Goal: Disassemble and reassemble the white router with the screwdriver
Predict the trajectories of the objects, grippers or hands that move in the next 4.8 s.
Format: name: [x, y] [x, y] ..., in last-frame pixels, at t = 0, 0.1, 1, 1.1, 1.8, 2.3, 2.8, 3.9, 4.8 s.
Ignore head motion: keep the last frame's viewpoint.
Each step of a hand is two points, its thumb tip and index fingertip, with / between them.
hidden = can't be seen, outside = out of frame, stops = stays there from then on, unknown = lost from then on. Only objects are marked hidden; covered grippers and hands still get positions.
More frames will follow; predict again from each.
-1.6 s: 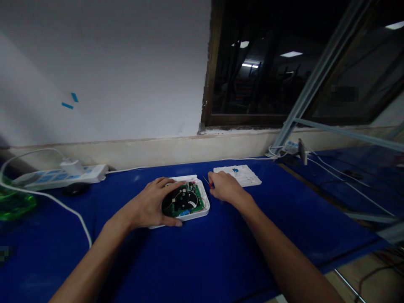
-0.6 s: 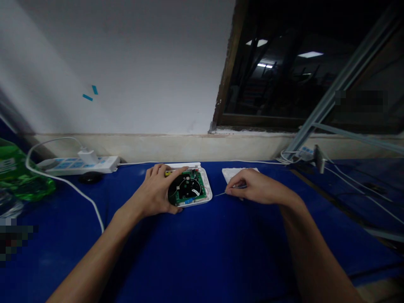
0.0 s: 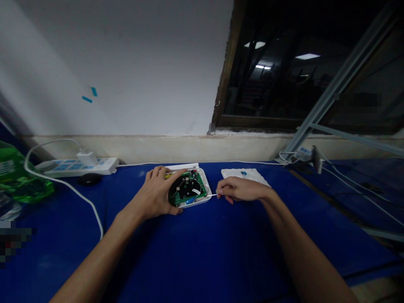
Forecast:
white router housing: [186, 189] [185, 193] [189, 201] [189, 202] [189, 202] [190, 204] [188, 208] stops
green circuit board: [187, 188] [186, 190] [189, 195] [189, 196] [190, 198] [190, 197] [188, 187] [185, 187] [186, 193]
clear-handled screwdriver: [222, 194] [222, 195] [233, 186] [226, 187] hidden hidden [229, 202] stops
screwdriver shaft with red collar: [213, 195] [213, 195] [226, 172] [221, 173] hidden hidden hidden hidden hidden
left hand: [180, 208]/[187, 169] [182, 210]/[187, 171] [173, 210]/[185, 180] [173, 211]/[186, 179] [176, 214]/[188, 181] [181, 205]/[187, 176] [179, 179]/[178, 173] [172, 179]/[173, 165] [175, 178]/[177, 167]
right hand: [216, 193]/[219, 200] [215, 194]/[219, 200] [224, 181]/[228, 184] [219, 181]/[224, 184] [200, 186]/[201, 186] [205, 182]/[203, 183] [202, 177]/[206, 166] [207, 186]/[201, 174] [207, 186]/[198, 172]

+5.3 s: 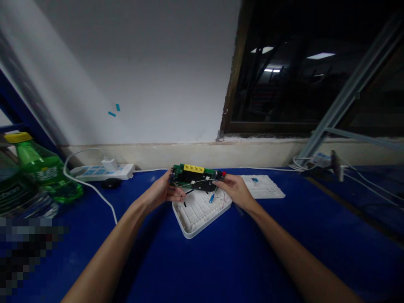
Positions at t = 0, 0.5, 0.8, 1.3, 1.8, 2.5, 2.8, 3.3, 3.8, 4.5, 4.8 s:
green circuit board: [197, 178] [196, 187] [188, 186] [188, 191] [189, 192] [191, 196] [193, 200] [193, 199] [194, 197] [196, 202] [195, 207]
left hand: [178, 169]/[187, 180] [188, 177]/[186, 174] [180, 175]/[178, 174] [181, 177]/[179, 177] [183, 179]/[182, 178] [187, 183]/[184, 180] [191, 188]/[187, 184] [188, 185]/[187, 183] [187, 184]/[186, 179] [190, 190]/[186, 183] [189, 192]/[186, 187]
right hand: [213, 183]/[211, 182] [213, 179]/[213, 188] [216, 188]/[211, 182] [215, 184]/[221, 189] [210, 187]/[212, 190] [218, 192]/[219, 188] [216, 191]/[216, 192] [214, 186]/[219, 188] [219, 204]/[221, 191] [222, 206]/[223, 194] [219, 194]/[225, 196]

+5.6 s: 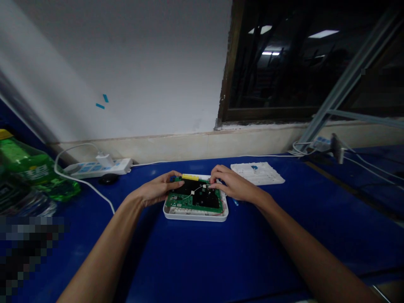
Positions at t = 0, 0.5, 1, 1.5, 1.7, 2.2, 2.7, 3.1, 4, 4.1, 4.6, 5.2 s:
white router housing: [196, 202] [196, 202] [197, 199] [199, 200] [199, 201] [201, 202] [201, 203] [203, 203] [203, 203] [203, 203] [203, 203] [206, 204]
green circuit board: [195, 195] [195, 194] [196, 194] [197, 197] [198, 199] [200, 201] [200, 201] [202, 202] [201, 202] [201, 202] [201, 201] [205, 201]
right hand: [211, 187]/[212, 186] [212, 185]/[212, 186] [211, 182]/[212, 184] [211, 185]/[211, 186] [211, 185]/[211, 186] [211, 187]/[211, 186] [212, 187]/[213, 187] [214, 185]/[213, 186] [214, 187]/[214, 185] [213, 189]/[214, 186] [218, 198]/[214, 187] [250, 171]/[250, 169]

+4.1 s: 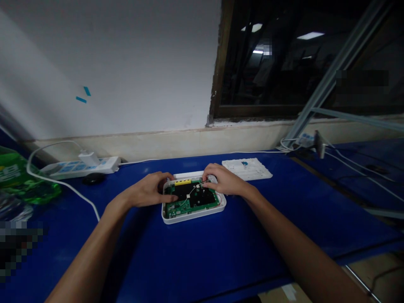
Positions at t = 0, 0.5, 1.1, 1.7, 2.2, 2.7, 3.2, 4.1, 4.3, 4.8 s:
white router cover: [247, 169] [247, 169] [244, 170] [235, 158] [192, 172] [182, 173] [172, 162] [172, 163] [173, 164] [177, 165]
left hand: [176, 199]/[176, 183] [181, 207]/[178, 181] [199, 199]/[199, 181] [198, 184]/[197, 172] [181, 169]/[182, 160] [160, 161]/[159, 154] [148, 158]/[147, 151] [148, 159]/[146, 151] [149, 159]/[147, 151] [153, 160]/[152, 152]
right hand: [204, 185]/[205, 183] [208, 194]/[204, 183] [240, 167]/[240, 165] [233, 159]/[235, 160] [210, 165]/[210, 163] [215, 177]/[216, 171] [212, 177]/[208, 177] [210, 164]/[209, 164] [208, 164]/[208, 165] [204, 164]/[205, 166]

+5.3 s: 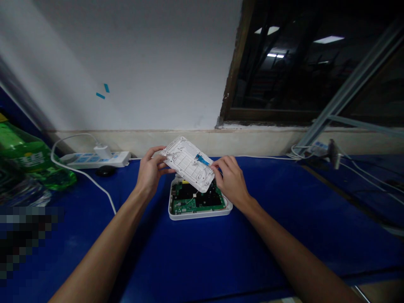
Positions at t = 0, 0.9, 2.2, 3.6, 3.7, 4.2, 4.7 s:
white router cover: [189, 164] [190, 167] [192, 157] [200, 197] stops
left hand: [167, 159]/[166, 149] [171, 162]/[175, 148] [169, 147]/[177, 146] [190, 181]/[194, 176] [190, 181]/[194, 176] [186, 212]/[196, 179] [187, 213]/[196, 181]
right hand: [213, 166]/[211, 169] [212, 169]/[210, 171] [206, 170]/[212, 167] [214, 219]/[200, 182] [214, 218]/[200, 182] [226, 209]/[211, 176] [223, 211]/[212, 179]

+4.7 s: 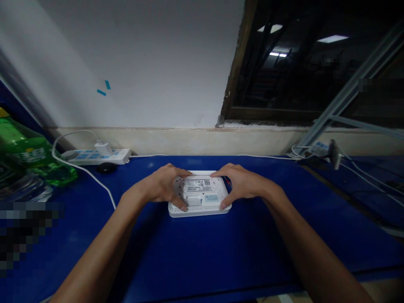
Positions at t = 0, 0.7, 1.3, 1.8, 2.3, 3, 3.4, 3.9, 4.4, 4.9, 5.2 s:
clear-handled screwdriver: [229, 184] [229, 184] [230, 184] [220, 172] [216, 177] [221, 175] [233, 172] [230, 171] [224, 175] [219, 183] [220, 187]
screwdriver shaft with red collar: hidden [226, 178] [223, 173] [210, 160] [207, 175] [206, 168] [180, 161] [205, 172] [203, 177] [205, 181] [206, 182]
left hand: [187, 210]/[195, 179] [200, 199]/[202, 174] [208, 191]/[210, 174] [207, 174]/[211, 174] [209, 177]/[210, 178] [210, 165]/[207, 171] [180, 148]/[182, 153] [199, 176]/[209, 170] [203, 179]/[211, 175] [208, 185]/[208, 171] [209, 186]/[208, 169]
right hand: [222, 208]/[212, 177] [226, 174]/[225, 169] [227, 180]/[225, 175] [219, 171]/[213, 167] [212, 181]/[212, 176] [221, 180]/[214, 171] [229, 175]/[227, 169] [225, 172]/[222, 168] [221, 179]/[217, 172] [219, 187]/[218, 181] [217, 194]/[208, 182]

